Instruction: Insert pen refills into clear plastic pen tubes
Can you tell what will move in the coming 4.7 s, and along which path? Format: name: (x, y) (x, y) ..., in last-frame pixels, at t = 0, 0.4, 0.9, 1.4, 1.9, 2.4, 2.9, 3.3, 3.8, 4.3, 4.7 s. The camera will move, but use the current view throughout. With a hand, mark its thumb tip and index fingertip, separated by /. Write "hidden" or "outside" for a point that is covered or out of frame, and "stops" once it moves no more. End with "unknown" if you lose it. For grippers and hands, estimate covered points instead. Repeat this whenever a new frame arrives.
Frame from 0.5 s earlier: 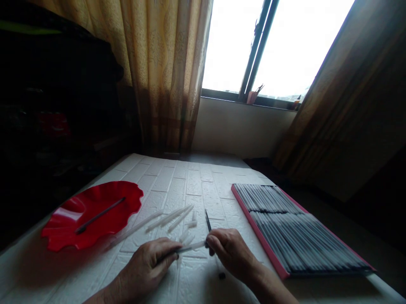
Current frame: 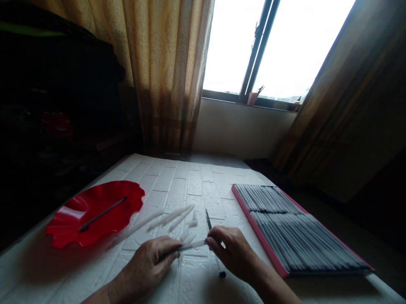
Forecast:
clear pen tube with refill: (184, 247) (184, 246) (183, 247) (184, 246) (184, 247) (184, 246) (175, 234) (153, 240) (164, 239) (174, 246) (168, 239)
black pen end plug: (206, 241) (206, 238) (205, 241) (205, 239) (205, 241) (206, 240) (191, 257) (138, 271) (153, 264) hidden hidden
clear pen cap: hidden hidden hidden hidden hidden hidden (179, 256) (179, 256) (193, 231) (201, 225) (198, 236)
left hand: (177, 253)/(190, 251) (176, 253)/(187, 248) (176, 253)/(188, 248) (176, 252)/(188, 248) (176, 253)/(187, 248) (178, 253)/(184, 245) (170, 224)/(173, 226) (167, 219)/(165, 230) (172, 229)/(171, 237) (179, 248)/(180, 256) (174, 240)/(177, 241)
right hand: (207, 238)/(210, 249) (208, 236)/(206, 239) (207, 238)/(209, 248) (210, 240)/(207, 241) (208, 237)/(210, 248) (210, 241)/(209, 246) (195, 258)/(194, 259) (193, 247)/(185, 250) (193, 236)/(191, 233) (203, 221)/(201, 222) (196, 238)/(192, 231)

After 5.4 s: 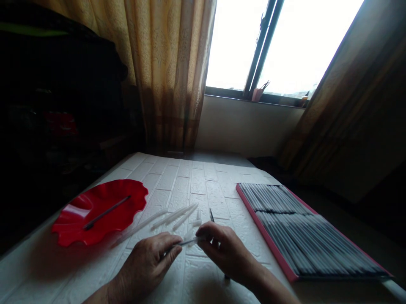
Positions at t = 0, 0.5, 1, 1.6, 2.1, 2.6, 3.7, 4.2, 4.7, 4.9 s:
clear pen tube with refill: (178, 245) (179, 249) (181, 253) (182, 252) (182, 254) (189, 246) (287, 189) hidden hidden hidden
clear pen cap: (199, 239) (196, 245) (193, 251) (193, 250) (191, 253) (200, 243) (281, 173) hidden hidden hidden
left hand: (180, 248)/(184, 247) (180, 250)/(185, 252) (179, 255)/(182, 262) (178, 256)/(182, 261) (178, 258)/(181, 267) (181, 253)/(187, 251) unknown
right hand: (201, 243)/(198, 243) (198, 247)/(193, 252) (194, 255)/(197, 265) (193, 252)/(194, 263) (193, 257)/(199, 270) (202, 246)/(199, 249) (280, 183)/(281, 183) (275, 192)/(277, 191) (273, 191)/(276, 191) (262, 185)/(260, 188)

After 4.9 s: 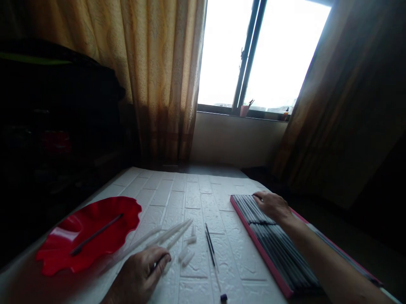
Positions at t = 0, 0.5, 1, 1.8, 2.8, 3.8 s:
clear pen tube: (159, 240) (159, 240) (160, 238) (154, 254) (163, 272) (168, 272)
black ink refill: (212, 247) (212, 247) (212, 247) (227, 246) (208, 252) hidden
left hand: (167, 256)/(170, 264) (165, 256)/(175, 245) (165, 253)/(175, 247) (163, 249)/(167, 247) (175, 265)/(183, 255) (176, 268)/(181, 262)
right hand: (254, 197)/(253, 200) (217, 234)/(216, 242) (217, 246)/(218, 251) (235, 252)/(229, 252) (223, 235)/(219, 238) (230, 298)/(221, 297)

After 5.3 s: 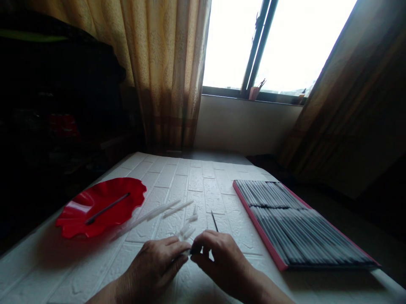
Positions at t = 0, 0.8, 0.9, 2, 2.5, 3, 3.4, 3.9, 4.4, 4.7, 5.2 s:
clear pen tube: (178, 256) (176, 254) (176, 254) (177, 255) (177, 254) (180, 245) (180, 250) (174, 261) stops
black pen end plug: (193, 252) (192, 250) (191, 250) (191, 252) (190, 252) (199, 240) (199, 244) (195, 256) (197, 259) (197, 260) (197, 256)
left hand: (185, 256)/(195, 253) (184, 253)/(194, 253) (184, 253)/(193, 254) (185, 255)/(191, 258) (184, 254)/(191, 256) (182, 250)/(185, 251) (185, 248)/(179, 270) (179, 251)/(171, 285) (185, 261)/(173, 284) (186, 264)/(173, 285) (185, 257)/(173, 281)
right hand: (195, 255)/(194, 258) (194, 257)/(193, 251) (195, 254)/(194, 253) (190, 257)/(197, 258) (193, 250)/(197, 258) (200, 242)/(200, 249) (202, 246)/(200, 250) (203, 260)/(194, 259) (198, 256)/(202, 266) (196, 256)/(204, 267) (202, 254)/(202, 262)

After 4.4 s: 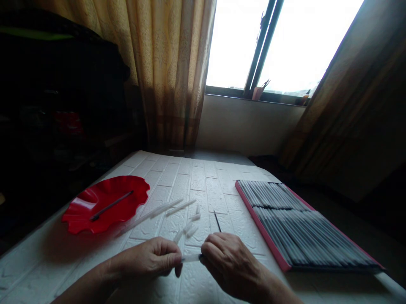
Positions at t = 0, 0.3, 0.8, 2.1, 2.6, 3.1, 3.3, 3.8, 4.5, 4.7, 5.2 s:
clear pen tube: (181, 258) (181, 259) (181, 256) (180, 257) (181, 257) (180, 257) (180, 256) (180, 256) (182, 255) (182, 253) (175, 240)
black pen end plug: (201, 257) (201, 258) (201, 253) (201, 254) (200, 254) (200, 255) (201, 253) (201, 253) (203, 252) (202, 251) (190, 220)
left hand: (190, 258)/(177, 280) (191, 262)/(177, 281) (190, 254)/(177, 278) (189, 255)/(178, 277) (189, 256)/(178, 278) (190, 257)/(177, 279) (189, 256)/(178, 277) (189, 257)/(178, 279) (187, 247)/(183, 269) (188, 250)/(181, 265) (183, 242)/(180, 247)
right hand: (202, 253)/(206, 264) (200, 254)/(208, 264) (206, 252)/(206, 260) (207, 255)/(205, 258) (203, 255)/(205, 257) (202, 257)/(206, 259) (204, 256)/(205, 258) (205, 254)/(207, 260) (205, 249)/(210, 260) (206, 249)/(210, 260) (205, 234)/(206, 242)

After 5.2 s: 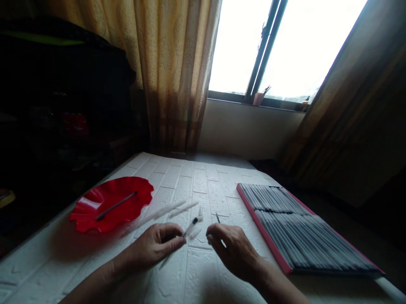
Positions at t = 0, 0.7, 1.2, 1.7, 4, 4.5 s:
clear pen tube: (180, 240) (167, 221) (178, 233) (184, 235) (287, 191) hidden
black pen end plug: (195, 221) (148, 214) (167, 263) hidden (286, 208) hidden
clear pen cap: (195, 232) (195, 230) (215, 217) (209, 216) (288, 173) hidden
left hand: (189, 242)/(184, 247) (176, 216)/(175, 222) (181, 240)/(188, 214) (189, 239)/(187, 250) unknown
right hand: (209, 235)/(209, 243) (201, 232)/(197, 230) (215, 210)/(218, 216) (211, 213)/(211, 218) (282, 177)/(283, 174) unknown

